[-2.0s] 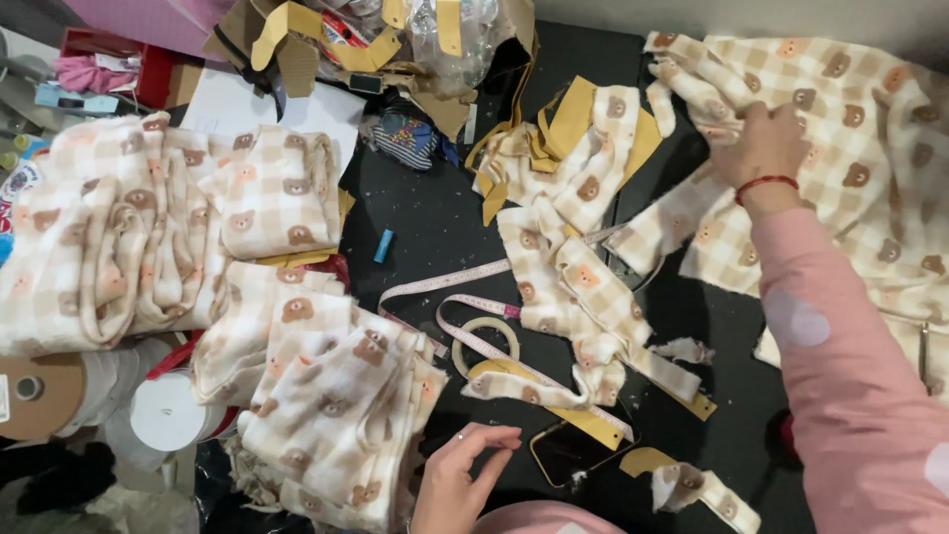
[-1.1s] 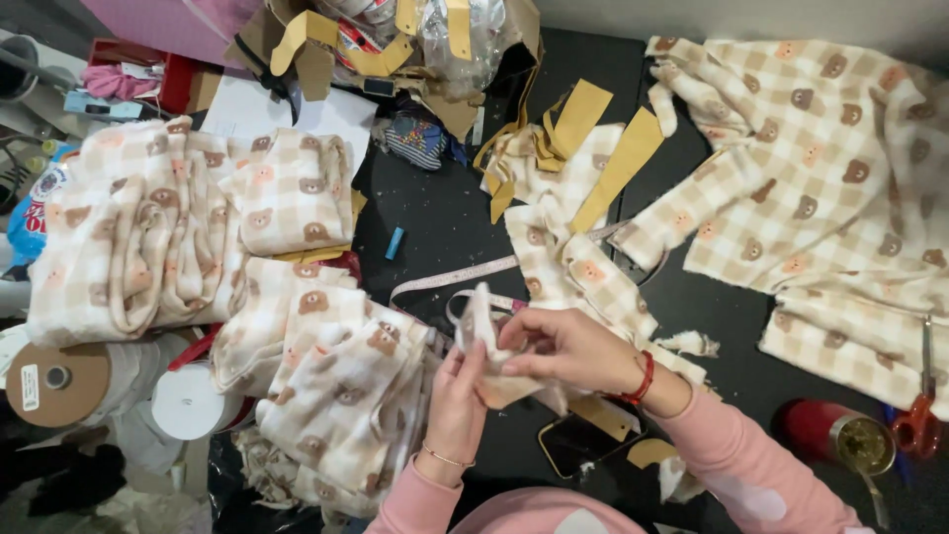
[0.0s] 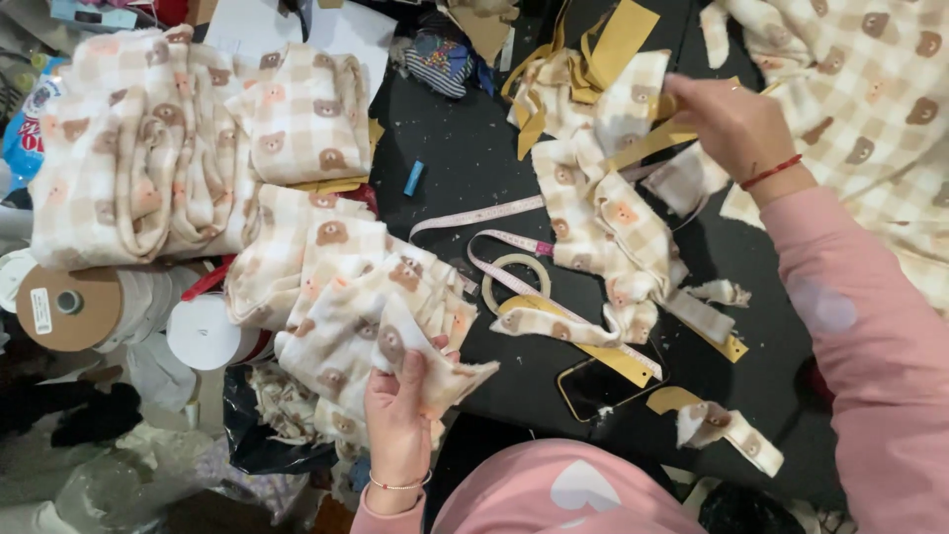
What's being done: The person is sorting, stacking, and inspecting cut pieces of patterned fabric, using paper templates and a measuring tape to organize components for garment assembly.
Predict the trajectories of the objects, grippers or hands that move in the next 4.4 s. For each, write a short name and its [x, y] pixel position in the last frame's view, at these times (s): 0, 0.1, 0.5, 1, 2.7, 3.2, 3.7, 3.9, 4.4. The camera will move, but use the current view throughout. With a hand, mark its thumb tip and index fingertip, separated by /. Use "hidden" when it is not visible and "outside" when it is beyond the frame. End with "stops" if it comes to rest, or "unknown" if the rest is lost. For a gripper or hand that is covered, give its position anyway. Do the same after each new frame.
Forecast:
small bear-print fabric piece: [423, 360] [419, 360] [421, 360] [407, 360] [432, 343] [430, 343] [427, 334] [424, 333] [448, 312]
long tapered yellow paper template: [652, 141] [669, 125] [711, 91] [674, 113] hidden hidden [703, 82] [655, 108] [655, 108]
left hand: [412, 354]/[424, 334] [412, 354]/[429, 336] [414, 353]/[424, 333] [402, 363]/[403, 338] [425, 341]/[433, 325] [424, 340]/[434, 325] [434, 337]/[433, 313] [435, 341]/[430, 312] [465, 332]/[447, 300]
right hand: [681, 113]/[670, 86] [734, 77]/[729, 39] [848, 23]/outside [704, 106]/[730, 74] unknown

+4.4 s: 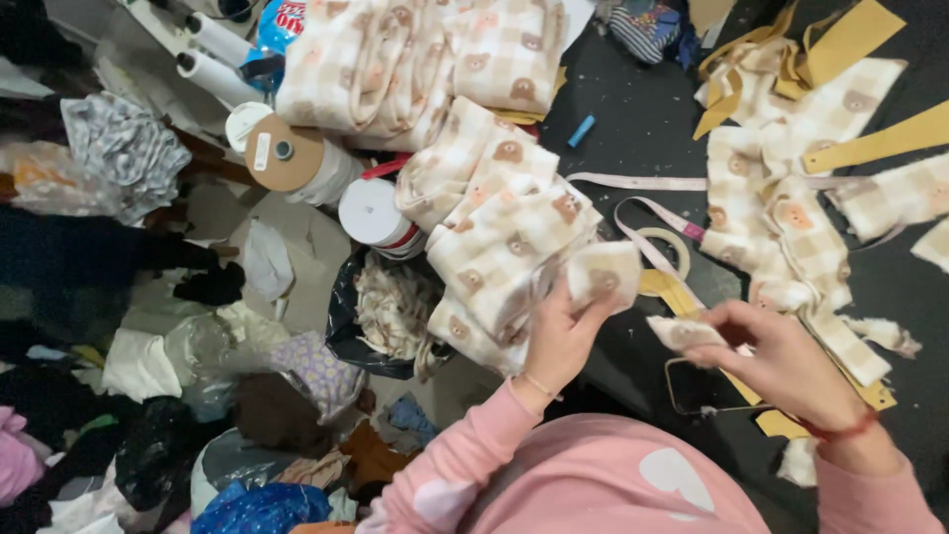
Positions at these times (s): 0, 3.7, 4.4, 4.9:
narrow curved bear-print fabric strip: [688, 334] hidden [569, 237] hidden
left hand: [615, 299]/[603, 265] [519, 286]/[537, 282] [528, 250]/[528, 219] [485, 339]/[482, 329]

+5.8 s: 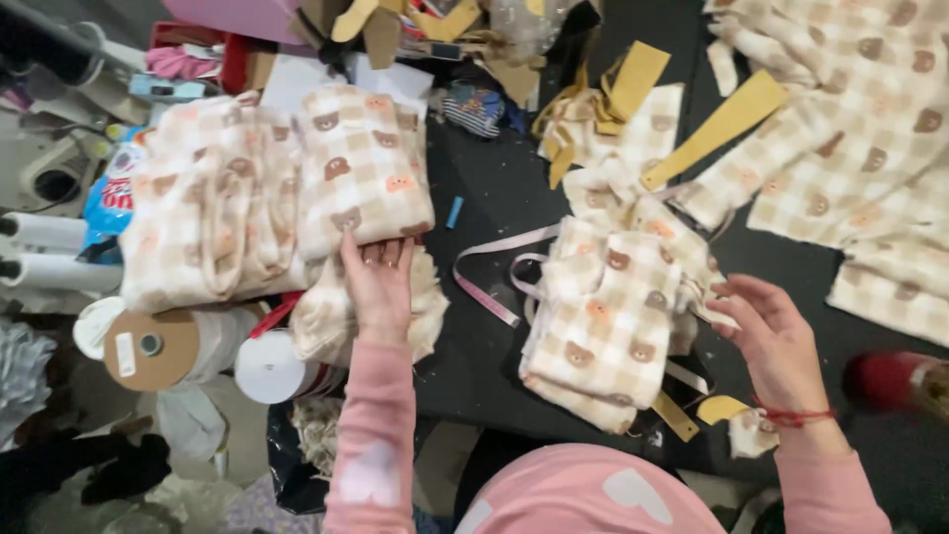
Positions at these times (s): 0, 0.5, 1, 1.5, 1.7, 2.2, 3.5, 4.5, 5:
stack of bear-print fabric panels: [605, 319] [612, 319] [531, 326] [483, 355] stops
folded bear-print fabric piece: [675, 245] [675, 245] [675, 245] [675, 245] [667, 244] [670, 238] [859, 411] [850, 422] [850, 422]
wide-centered yellow paper template: hidden hidden hidden hidden hidden [644, 215] [693, 358] [707, 405] [762, 417]
left hand: [349, 235]/[365, 219] [565, 335]/[524, 315] [504, 384]/[482, 337] [454, 393]/[422, 369] [514, 368]/[508, 354] [649, 269]/[649, 237] [676, 360]/[660, 341] [663, 353]/[672, 342] [739, 448]/[747, 397]
right hand: [731, 300]/[726, 278] [638, 347]/[645, 334] [584, 390]/[595, 333] [631, 348]/[628, 325] [685, 289]/[687, 275] [704, 263]/[707, 255] [899, 438]/[904, 429] [761, 512]/[754, 506] [772, 468]/[783, 447]

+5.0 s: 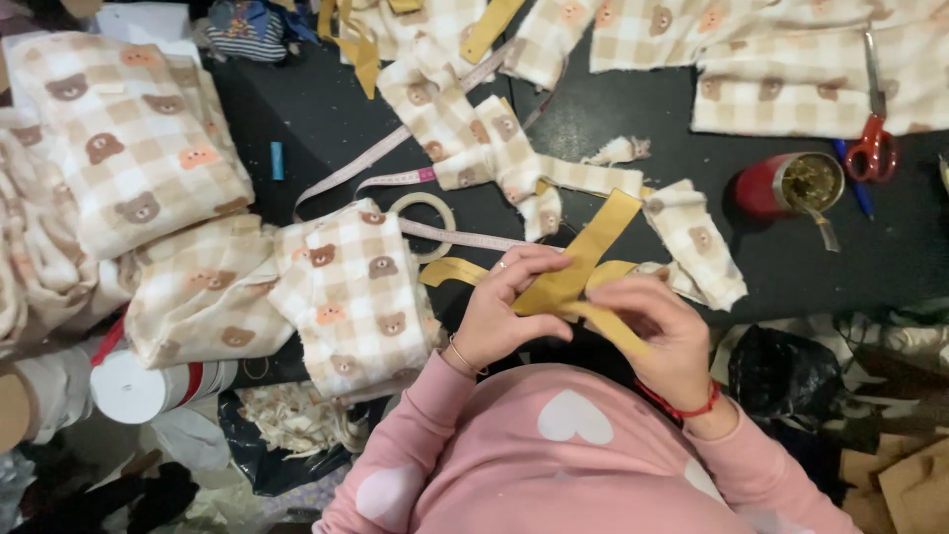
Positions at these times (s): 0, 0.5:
wide-centered yellow paper template: [578, 274] [514, 231]
short curled bear-print fabric strip: [675, 280] [648, 296]
left hand: [562, 315]/[558, 260] [514, 260]/[499, 234]
right hand: [601, 321]/[602, 298] [666, 302]/[647, 290]

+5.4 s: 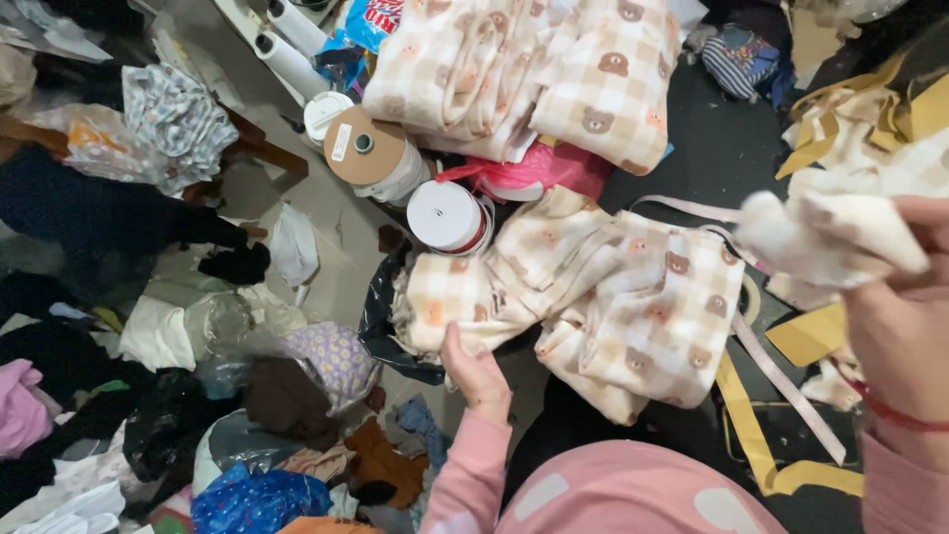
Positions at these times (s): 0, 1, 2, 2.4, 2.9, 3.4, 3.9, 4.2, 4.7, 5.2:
folded bear-print fabric bundle: [504, 279] [529, 258] [586, 86] [554, 67] stops
folded bear-print fabric piece: [830, 237] [561, 209] hidden hidden hidden hidden hidden hidden hidden hidden
wide-centered yellow paper template: [811, 332] [811, 332] [811, 332] [811, 332] [811, 332] [811, 332] [811, 332] [832, 326] outside [886, 465]
straight bear-print fabric strip: hidden [907, 398] [907, 398] [907, 398] [874, 430] outside [920, 483] outside outside outside
angled bear-print fabric strip: hidden [841, 381] [841, 381] [841, 381] [841, 381] [841, 381] [841, 381] [841, 381] [841, 381] [843, 352]
left hand: [452, 322]/[454, 306] [540, 270]/[519, 226] [529, 303]/[530, 290] [729, 362]/[748, 358] [851, 504]/[873, 502] [881, 483]/[921, 470] [847, 483]/[864, 448] [803, 395]/[823, 368] [846, 458]/[869, 446] [820, 376]/[821, 368]
right hand: [808, 234]/[835, 190] [553, 248]/[584, 221] [685, 61]/[714, 3] outside [900, 473]/[926, 490] outside outside outside outside outside

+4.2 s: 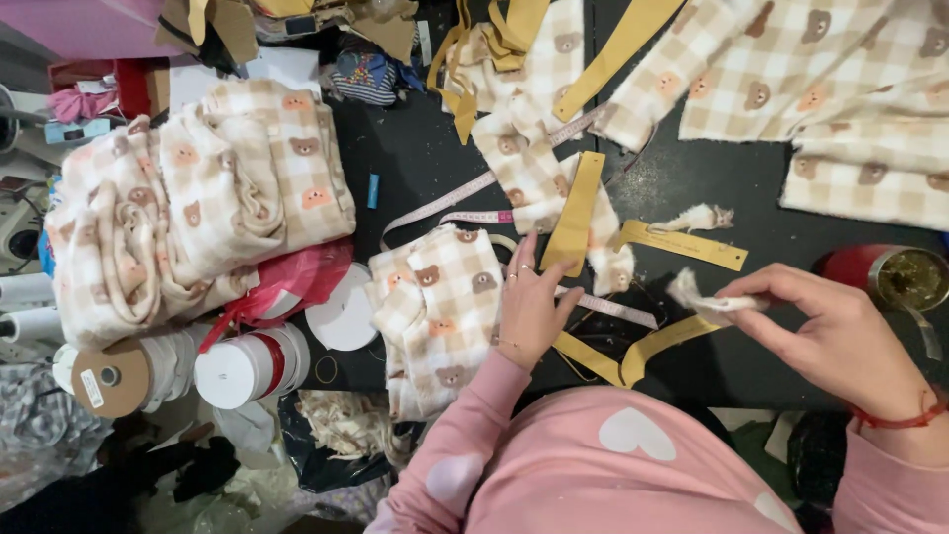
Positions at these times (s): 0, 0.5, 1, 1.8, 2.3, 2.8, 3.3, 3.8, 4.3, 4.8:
stack of bear-print fabric panels: [439, 314] [439, 314] [439, 314] [439, 314] [428, 324] [402, 284] [350, 147] [383, 197] stops
wide-centered yellow paper template: [574, 217] [709, 280] [602, 355] stops
straight bear-print fabric strip: [712, 301] [737, 325] [752, 363] [698, 331] [688, 305] [695, 299] [752, 299] [668, 274] [381, 352] [410, 313]
angled bear-print fabric strip: [608, 249] [608, 249] [603, 225] [682, 318] hidden hidden hidden hidden hidden hidden
small bear-print fabric stack: hidden hidden hidden hidden hidden [343, 442] [343, 442] [349, 414] [333, 472] [332, 393]
left hand: [585, 296]/[579, 264] [648, 319]/[656, 295] [600, 260]/[595, 254] [687, 309]/[688, 292] [465, 385]/[461, 373] [384, 336]/[377, 299] [389, 223]/[361, 178] [435, 345]/[417, 324] [416, 519]/[408, 499] [386, 335]/[340, 327]
right hand: [739, 312]/[733, 294] [784, 332]/[777, 309] [798, 383]/[780, 365] [710, 368]/[696, 340] [726, 327]/[722, 275] [763, 301]/[778, 236] [806, 317]/[829, 260] [698, 290]/[696, 221] [413, 408]/[383, 379] [487, 323]/[486, 324]

